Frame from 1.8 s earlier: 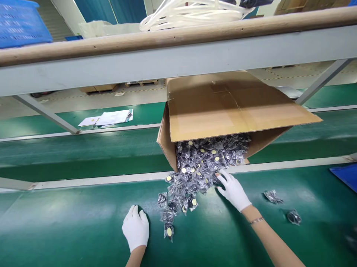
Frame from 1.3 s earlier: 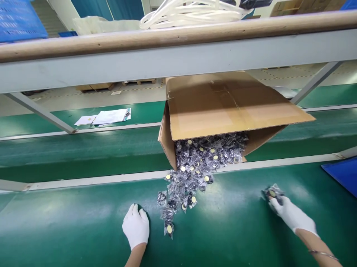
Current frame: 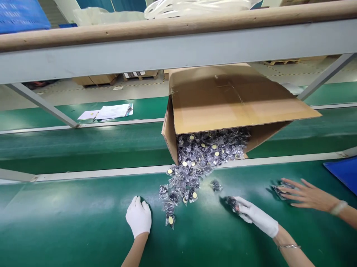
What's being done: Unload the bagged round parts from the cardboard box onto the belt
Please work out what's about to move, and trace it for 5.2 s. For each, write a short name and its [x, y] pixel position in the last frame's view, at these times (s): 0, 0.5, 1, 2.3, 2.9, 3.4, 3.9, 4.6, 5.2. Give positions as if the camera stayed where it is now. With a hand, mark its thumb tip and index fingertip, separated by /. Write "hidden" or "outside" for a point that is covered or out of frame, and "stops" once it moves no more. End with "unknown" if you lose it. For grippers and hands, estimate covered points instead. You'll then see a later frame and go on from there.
bagged round part: [232, 204] [301, 209] hidden hidden hidden hidden hidden hidden hidden
bagged round part: hidden hidden hidden [213, 173] [269, 192] hidden hidden hidden hidden
bagged round part: hidden hidden hidden hidden hidden [222, 174] [278, 185] hidden hidden
bagged round part: hidden hidden hidden hidden hidden hidden [217, 169] [208, 168] [285, 179]
right hand: [234, 204]/[231, 203] [229, 190]/[227, 182] [203, 173]/[202, 172] [213, 175]/[214, 169] [259, 188]/[263, 182] [223, 174]/[222, 173] [277, 182]/[275, 185] [207, 168]/[208, 163] [249, 174]/[249, 169]

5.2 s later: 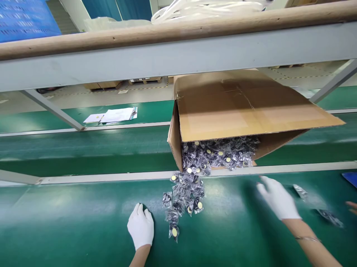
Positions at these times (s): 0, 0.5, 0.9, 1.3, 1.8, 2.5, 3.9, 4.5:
bagged round part: hidden [206, 181] [215, 197] [227, 218] [305, 205] hidden hidden hidden
bagged round part: hidden hidden hidden [221, 175] [221, 175] [254, 210] hidden hidden
bagged round part: hidden hidden hidden hidden hidden hidden [204, 182] [258, 212]
right hand: [259, 183]/[258, 177] [210, 170]/[208, 169] unknown

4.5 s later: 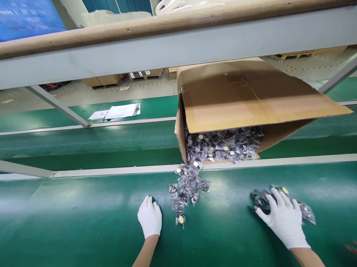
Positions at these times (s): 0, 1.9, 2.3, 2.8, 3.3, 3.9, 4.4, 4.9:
bagged round part: hidden hidden [203, 174] [245, 196] [240, 198] hidden hidden hidden
bagged round part: hidden hidden [193, 186] [193, 186] [194, 188] [249, 199] hidden hidden
bagged round part: hidden hidden hidden hidden hidden [201, 177] [268, 197] hidden
right hand: [256, 203]/[262, 196] [249, 188]/[249, 184] [204, 172]/[206, 173] [249, 192]/[247, 190] [197, 190]/[195, 185] [199, 183]/[198, 176] [232, 182]/[231, 179] [188, 176]/[192, 171]

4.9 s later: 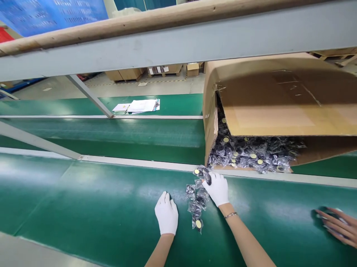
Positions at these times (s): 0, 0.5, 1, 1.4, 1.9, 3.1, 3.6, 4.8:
bagged round part: [206, 177] [287, 210] [308, 217] hidden hidden hidden hidden hidden
bagged round part: hidden [203, 197] [211, 200] [290, 222] [290, 222] hidden hidden hidden
right hand: [208, 179]/[211, 174] [287, 211]/[290, 208] [210, 204]/[206, 200] [239, 229]/[239, 218] [245, 222]/[244, 215] [276, 205]/[274, 202] [198, 184]/[195, 178] [226, 168]/[226, 161]

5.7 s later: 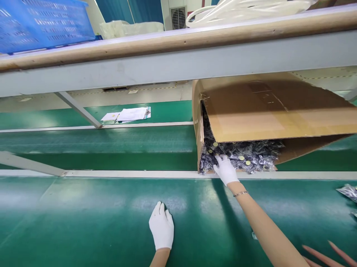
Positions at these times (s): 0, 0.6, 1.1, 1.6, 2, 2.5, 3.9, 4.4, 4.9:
bagged round part: hidden [224, 169] [279, 228] hidden hidden hidden hidden hidden hidden
bunch of bagged round parts: hidden hidden [216, 167] [246, 183] [278, 200] [278, 200] hidden hidden hidden
bagged round part: hidden hidden hidden hidden hidden hidden [226, 186] [262, 199] hidden
right hand: [216, 164]/[215, 157] [221, 169]/[221, 173] [216, 172]/[215, 166] unknown

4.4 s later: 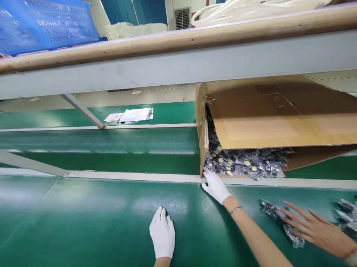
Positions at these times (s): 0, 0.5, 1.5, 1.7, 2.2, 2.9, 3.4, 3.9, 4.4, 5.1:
bagged round part: hidden [214, 157] [293, 214] hidden hidden hidden hidden hidden hidden hidden
bagged round part: hidden hidden [237, 165] [230, 181] [224, 187] [224, 187] hidden hidden hidden hidden
bagged round part: hidden hidden hidden hidden hidden [219, 189] [217, 190] [237, 208] [293, 235] hidden
bagged round part: hidden hidden hidden hidden hidden hidden hidden [211, 192] [212, 194] [270, 229]
bagged round part: hidden hidden hidden hidden [208, 181] [206, 182] [204, 185] [199, 191] stops
left hand: [166, 215]/[164, 209] [166, 215]/[165, 209] [241, 175]/[239, 173] [226, 187]/[227, 183] [209, 197]/[215, 188] [209, 199]/[215, 191] [204, 195]/[207, 191] [194, 193]/[193, 184] [171, 188]/[167, 184] [171, 189]/[168, 184]
right hand: [207, 182]/[204, 174] [208, 159]/[211, 156] [296, 213]/[300, 208] [287, 201]/[287, 194] [246, 193]/[245, 187] [263, 212]/[263, 204] [218, 192]/[218, 189] [247, 209]/[250, 217] [217, 197]/[213, 187] [206, 202]/[204, 190]

